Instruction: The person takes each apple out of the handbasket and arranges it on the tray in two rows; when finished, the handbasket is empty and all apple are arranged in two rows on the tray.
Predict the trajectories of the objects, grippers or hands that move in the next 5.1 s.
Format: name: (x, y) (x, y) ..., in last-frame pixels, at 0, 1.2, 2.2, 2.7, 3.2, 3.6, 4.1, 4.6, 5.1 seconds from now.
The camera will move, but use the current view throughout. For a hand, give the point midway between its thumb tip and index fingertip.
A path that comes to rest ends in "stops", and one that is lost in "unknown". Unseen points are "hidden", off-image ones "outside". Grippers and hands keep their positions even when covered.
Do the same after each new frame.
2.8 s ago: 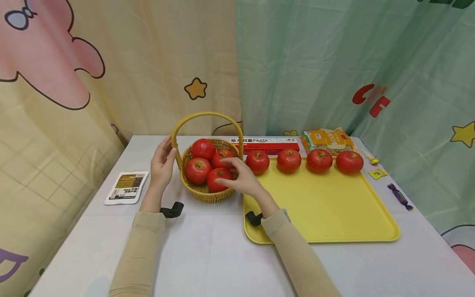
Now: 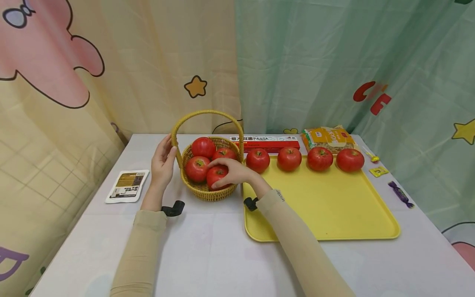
red apple: (218, 177) (238, 179) (262, 201) stops
right hand: (208, 177) (229, 176) (253, 202) (253, 184) (232, 151) (212, 144) (201, 154) (198, 160) (196, 161)

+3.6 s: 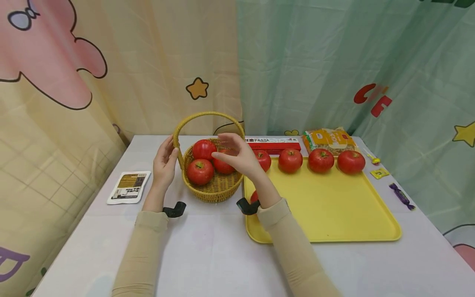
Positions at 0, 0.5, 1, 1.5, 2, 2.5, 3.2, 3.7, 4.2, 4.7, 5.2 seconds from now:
right hand: (214, 145) (203, 155) (199, 161) (198, 162) (198, 162) (196, 163) (195, 170) stops

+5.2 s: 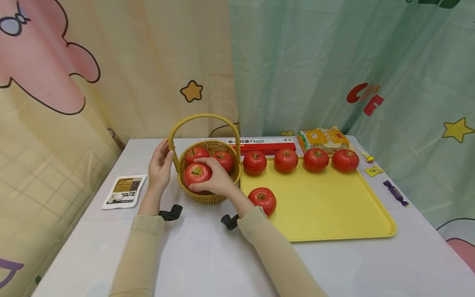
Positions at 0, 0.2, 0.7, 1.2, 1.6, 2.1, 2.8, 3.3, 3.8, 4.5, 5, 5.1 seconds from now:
red apple: (197, 176) (204, 168) (275, 168) (300, 194) (300, 199) stops
red apple: (222, 162) (222, 162) (222, 162) (222, 162) (222, 162) (222, 162) (222, 162) (222, 162) (222, 162) (221, 164) (218, 171) (217, 171)
right hand: (190, 172) (196, 167) (267, 165) (295, 191) (295, 196) (294, 197) (232, 153) (209, 150) (205, 156) (206, 162) (206, 171) (206, 172)

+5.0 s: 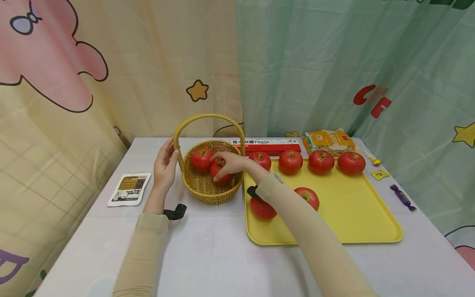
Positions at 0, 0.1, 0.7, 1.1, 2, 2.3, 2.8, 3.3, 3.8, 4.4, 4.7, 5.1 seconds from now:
red apple: (222, 171) (221, 172) (217, 180) (214, 181) (214, 182) (215, 181) (215, 181) (241, 169) (323, 175) (341, 201) stops
right hand: (210, 171) (210, 172) (209, 177) (206, 181) (204, 182) (205, 182) (206, 183) (232, 172) (314, 175) (335, 199) (334, 200) (330, 186)

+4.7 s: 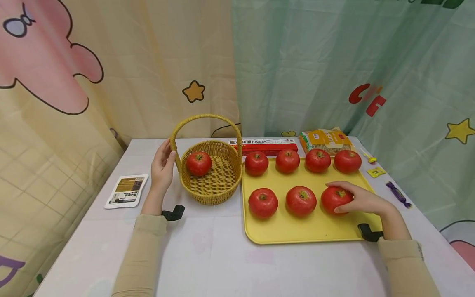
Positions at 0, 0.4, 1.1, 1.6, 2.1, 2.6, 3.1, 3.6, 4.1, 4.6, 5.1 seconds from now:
right hand: (331, 198) (326, 184) (253, 142) (218, 144) (205, 149) (198, 156) (196, 158) (195, 158) (194, 160) stops

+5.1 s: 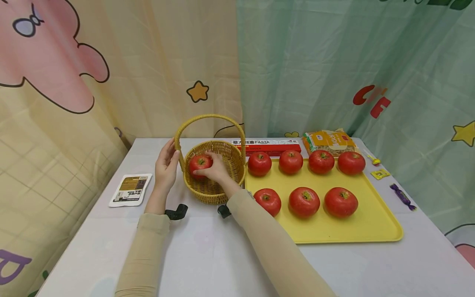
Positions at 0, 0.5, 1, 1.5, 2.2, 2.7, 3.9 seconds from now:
red apple: (200, 167) (199, 170) (200, 171) (200, 171) (214, 176) (301, 177) (376, 200)
right hand: (197, 162) (196, 166) (194, 168) (194, 170) (207, 175) (296, 177) (375, 196)

